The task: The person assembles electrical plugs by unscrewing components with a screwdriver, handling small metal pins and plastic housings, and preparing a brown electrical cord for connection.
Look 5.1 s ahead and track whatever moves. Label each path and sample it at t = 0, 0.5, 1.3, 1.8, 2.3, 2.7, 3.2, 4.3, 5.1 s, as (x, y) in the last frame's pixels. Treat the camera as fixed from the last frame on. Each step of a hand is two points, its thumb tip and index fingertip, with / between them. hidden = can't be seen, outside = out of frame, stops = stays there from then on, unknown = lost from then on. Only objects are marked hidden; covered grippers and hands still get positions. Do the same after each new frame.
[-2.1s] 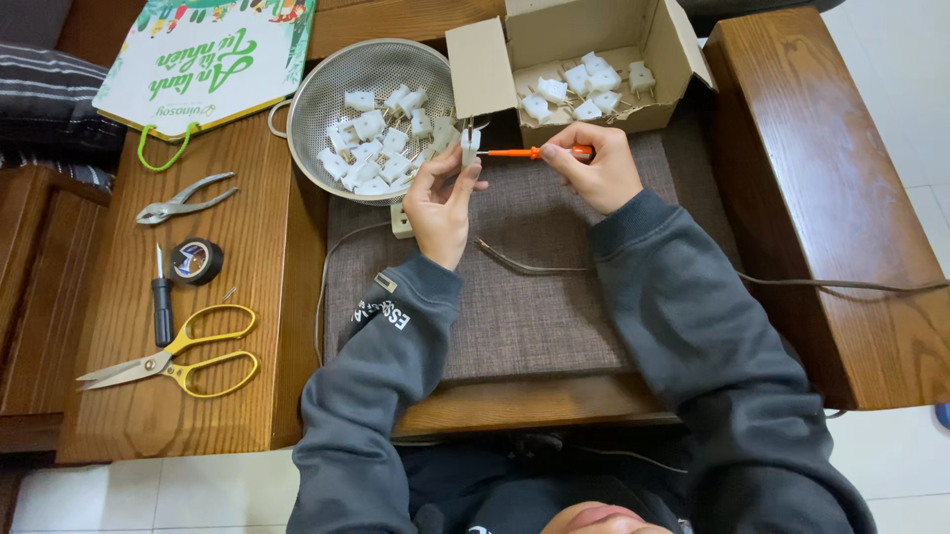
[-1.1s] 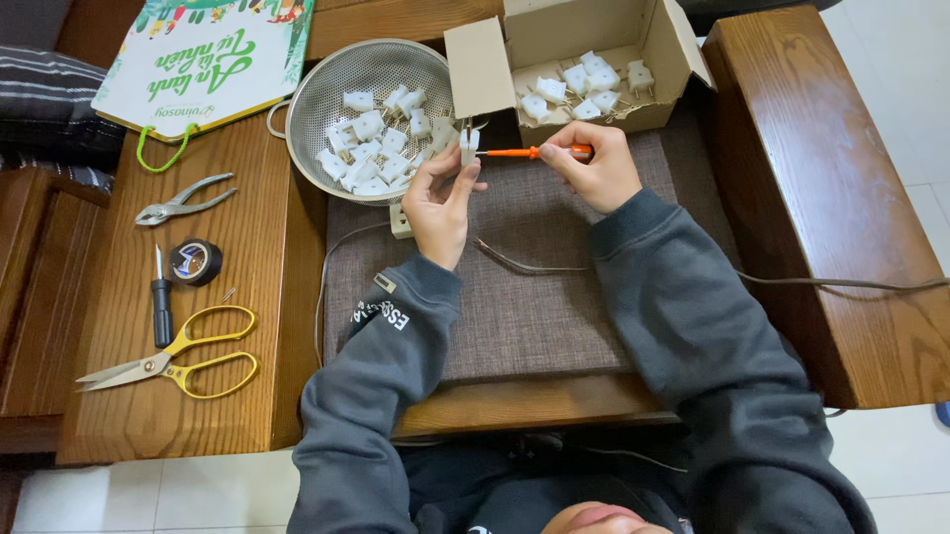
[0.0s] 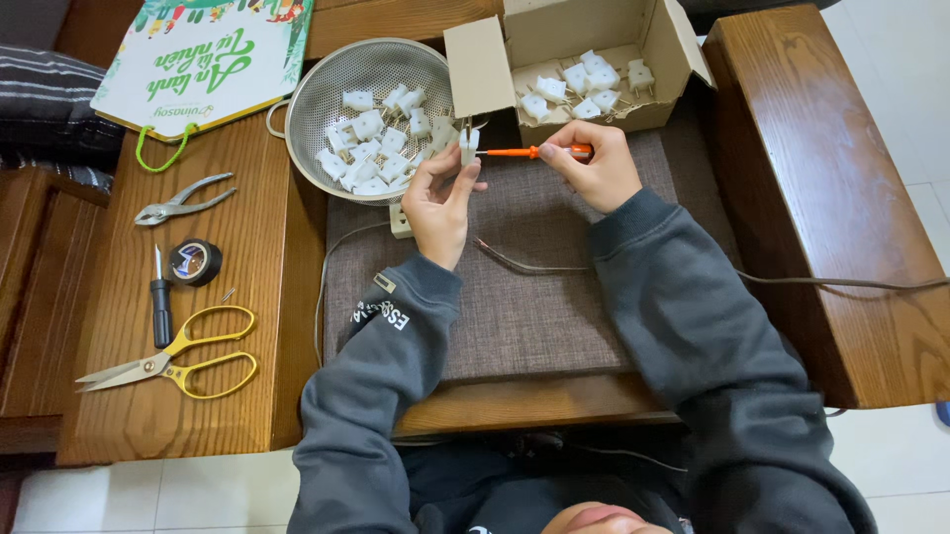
orange screwdriver: (534, 151) (534, 152) (535, 153) (530, 155) (511, 160) (481, 176) stops
white two-pin plug: (469, 144) (469, 143) (470, 143) (465, 144) (464, 147) (486, 168) (512, 169) (563, 111) hidden
brown electrical cord: (537, 268) (537, 268) (537, 268) (537, 268) (537, 268) (537, 268) (537, 268) (537, 268) (688, 245)
left hand: (477, 165)/(463, 158) (476, 164)/(463, 156) (477, 165)/(465, 157) (472, 164)/(459, 154) (451, 161)/(450, 142) (493, 170)/(474, 146) (507, 178)/(505, 159) (531, 221)/(555, 214) (456, 169)/(461, 146)
right hand: (541, 147)/(542, 148) (542, 147)/(543, 150) (543, 147)/(544, 153) (539, 146)/(537, 153) (535, 153)/(526, 148) (532, 163)/(519, 127) (515, 184)/(506, 150) (586, 108)/(587, 97) (496, 232)/(497, 222)

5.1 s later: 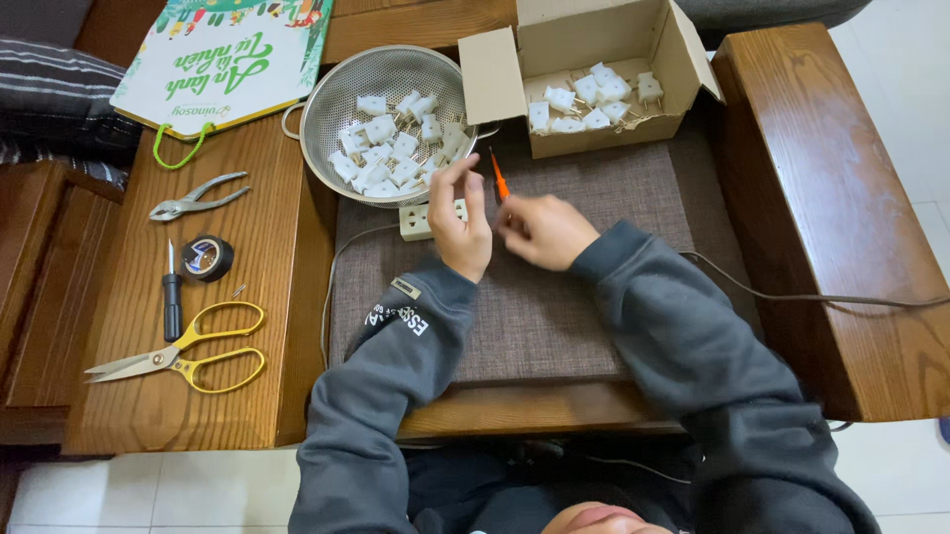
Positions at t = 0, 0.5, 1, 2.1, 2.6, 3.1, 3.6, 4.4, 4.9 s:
brown electrical cord: (695, 255) (541, 227) (543, 237) (541, 250) (536, 247) (538, 247) (538, 247) (537, 255) (539, 258)
left hand: (468, 175)/(474, 152) (516, 185)/(518, 166) (522, 192)/(521, 173) (523, 194)/(525, 177) (514, 187)/(515, 177) (518, 190)/(518, 179) (517, 190)/(519, 181) (522, 198)/(524, 188) (524, 202)/(526, 187)
right hand: (504, 238)/(505, 228) (521, 181)/(521, 168) (525, 176)/(521, 172) (525, 173)/(522, 166) (526, 178)/(526, 174) (532, 178)/(533, 186) (530, 184)/(532, 183) (523, 188)/(526, 184) (528, 186)/(540, 185)

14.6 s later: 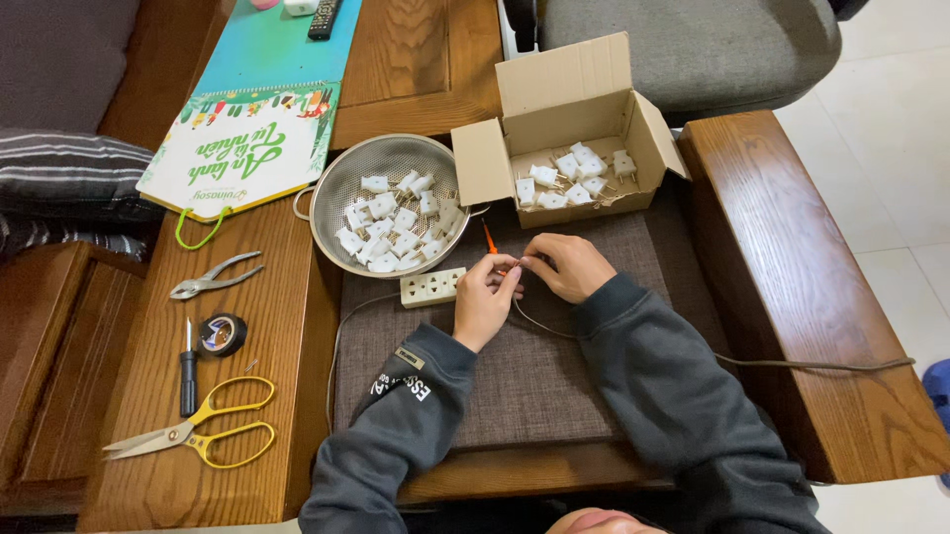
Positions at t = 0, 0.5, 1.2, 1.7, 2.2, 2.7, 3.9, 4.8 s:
orange screwdriver: (491, 246) (491, 246) (491, 246) (491, 246) (491, 246) (491, 246) (481, 241) (523, 142)
brown electrical cord: (537, 325) (540, 323) (544, 317) (540, 318) (533, 324) (514, 336) stops
left hand: (516, 270)/(517, 264) (517, 269)/(516, 263) (517, 269)/(518, 264) (517, 269)/(517, 262) (520, 275)/(520, 266) (516, 272)/(516, 260) (441, 237)/(426, 229) (420, 177)/(408, 146)
right hand: (526, 259)/(529, 261) (525, 259)/(528, 262) (526, 259)/(528, 260) (529, 254)/(531, 258) (523, 260)/(525, 259) (534, 245)/(535, 238) (481, 297)/(482, 258) (545, 140)/(540, 139)

